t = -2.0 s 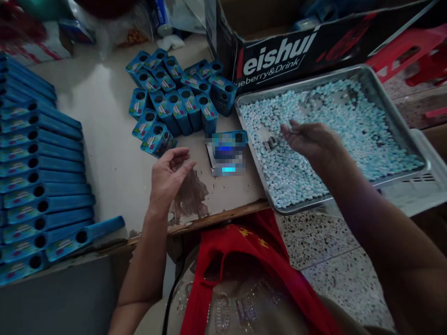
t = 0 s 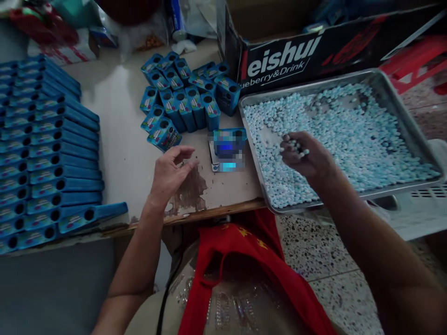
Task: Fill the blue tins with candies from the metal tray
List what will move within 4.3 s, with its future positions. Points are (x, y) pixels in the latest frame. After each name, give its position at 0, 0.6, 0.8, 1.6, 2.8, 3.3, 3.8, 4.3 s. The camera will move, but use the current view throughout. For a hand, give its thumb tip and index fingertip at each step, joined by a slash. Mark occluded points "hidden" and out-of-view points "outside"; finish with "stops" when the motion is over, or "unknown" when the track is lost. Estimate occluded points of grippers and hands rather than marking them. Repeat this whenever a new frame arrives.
blue candy tin: (229, 140) (229, 140) (229, 140) (229, 140) (229, 140) (229, 140) (229, 140) (182, 160)
left hand: (200, 162)/(196, 154) (193, 165)/(186, 155) (190, 164)/(184, 155) (202, 160)/(196, 152) (206, 158)/(200, 146) (201, 158)/(196, 147) (226, 152)/(221, 131) (189, 165)/(188, 151)
right hand: (280, 136)/(287, 145) (249, 69)/(245, 106) (230, 78)/(239, 107) (275, 133)/(283, 136) (242, 133)/(235, 142) (258, 126)/(252, 124) (263, 136)/(270, 134) (256, 131)/(252, 132)

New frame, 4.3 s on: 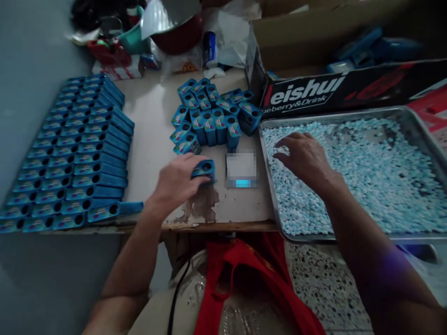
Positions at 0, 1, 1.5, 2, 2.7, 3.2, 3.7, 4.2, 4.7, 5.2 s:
blue candy tin: (203, 170) (108, 197) (119, 203) (120, 201) stops
blue candy tin: (186, 145) (250, 160) (249, 159) (249, 159) (249, 159) (248, 157) (280, 162) (277, 163) (250, 157) (245, 159)
left hand: (208, 175)/(209, 162) (142, 204)/(141, 192) (136, 209)/(139, 187) (158, 199)/(156, 178) (242, 171)/(233, 144) (251, 169)/(242, 150) (263, 157)/(284, 154) (257, 160)/(278, 155) (250, 165)/(244, 150) (247, 171)/(239, 149)
right hand: (276, 152)/(271, 151) (248, 162)/(253, 164) (297, 158)/(300, 156) (313, 193)/(315, 175) (342, 163)/(336, 159) (291, 171)/(292, 168) (296, 147)/(289, 155) (295, 152)/(291, 157) (285, 165)/(286, 159) (259, 156)/(258, 157)

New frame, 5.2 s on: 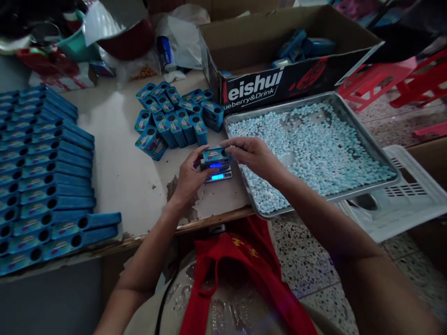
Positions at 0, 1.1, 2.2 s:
blue candy tin: (215, 156) (225, 154) (99, 215)
blue candy tin: (151, 143) (151, 143) (177, 153)
left hand: (219, 167)/(209, 148) (221, 164)/(228, 147) (112, 208)/(115, 204)
right hand: (223, 151)/(223, 152) (267, 135)/(268, 138) (181, 155)/(186, 151)

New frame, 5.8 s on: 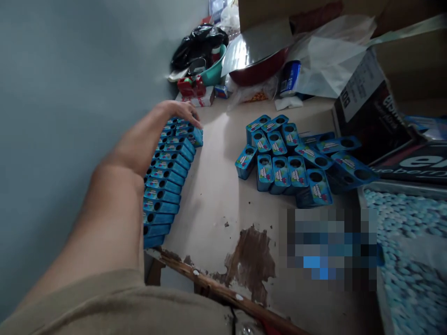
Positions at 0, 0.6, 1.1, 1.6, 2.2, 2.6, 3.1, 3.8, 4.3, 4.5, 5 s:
blue candy tin: (335, 244) (335, 244) (335, 244) (335, 244) (402, 255) outside (339, 233) (345, 238) (345, 238) (345, 238) (355, 235)
left hand: (198, 127)/(196, 118) (208, 140)/(207, 128) (226, 186)/(226, 172) (261, 205)/(263, 192) (380, 248)/(385, 226) (437, 272)/outside (340, 240)/(323, 212) (276, 221)/(271, 204) (277, 222)/(273, 203) (283, 225)/(278, 204) (345, 240)/(349, 221)

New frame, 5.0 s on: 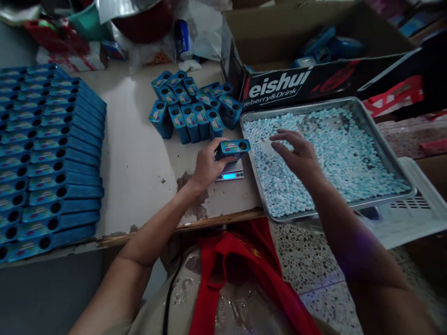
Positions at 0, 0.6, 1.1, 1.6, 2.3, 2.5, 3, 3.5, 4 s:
blue candy tin: (233, 149) (252, 146) (227, 150) stops
left hand: (235, 158)/(232, 144) (237, 148)/(251, 139) (231, 157)/(222, 144) (228, 155)/(216, 142) (234, 154)/(221, 139) (235, 156)/(223, 139) (236, 156)/(227, 139) (233, 159)/(227, 140) (232, 159)/(232, 144)
right hand: (269, 141)/(271, 142) (267, 135)/(262, 140) (297, 130)/(282, 139) (275, 144)/(271, 145) (269, 148)/(265, 149) (266, 149)/(264, 149) (258, 159)/(253, 159) (259, 150)/(260, 149) (238, 134)/(235, 136)

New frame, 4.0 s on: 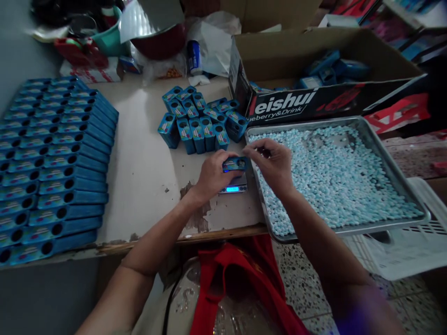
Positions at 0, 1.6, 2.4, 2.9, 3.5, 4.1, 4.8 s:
blue candy tin: (235, 166) (94, 99) hidden hidden hidden hidden hidden
blue candy tin: (221, 136) (221, 136) (221, 136) (221, 136) (255, 162) (277, 161) (235, 168)
left hand: (236, 172)/(237, 158) (103, 93)/(93, 87) (144, 127)/(133, 116) (190, 180)/(190, 167) (256, 173)/(252, 157) (277, 171)/(274, 155) (235, 174)/(225, 156)

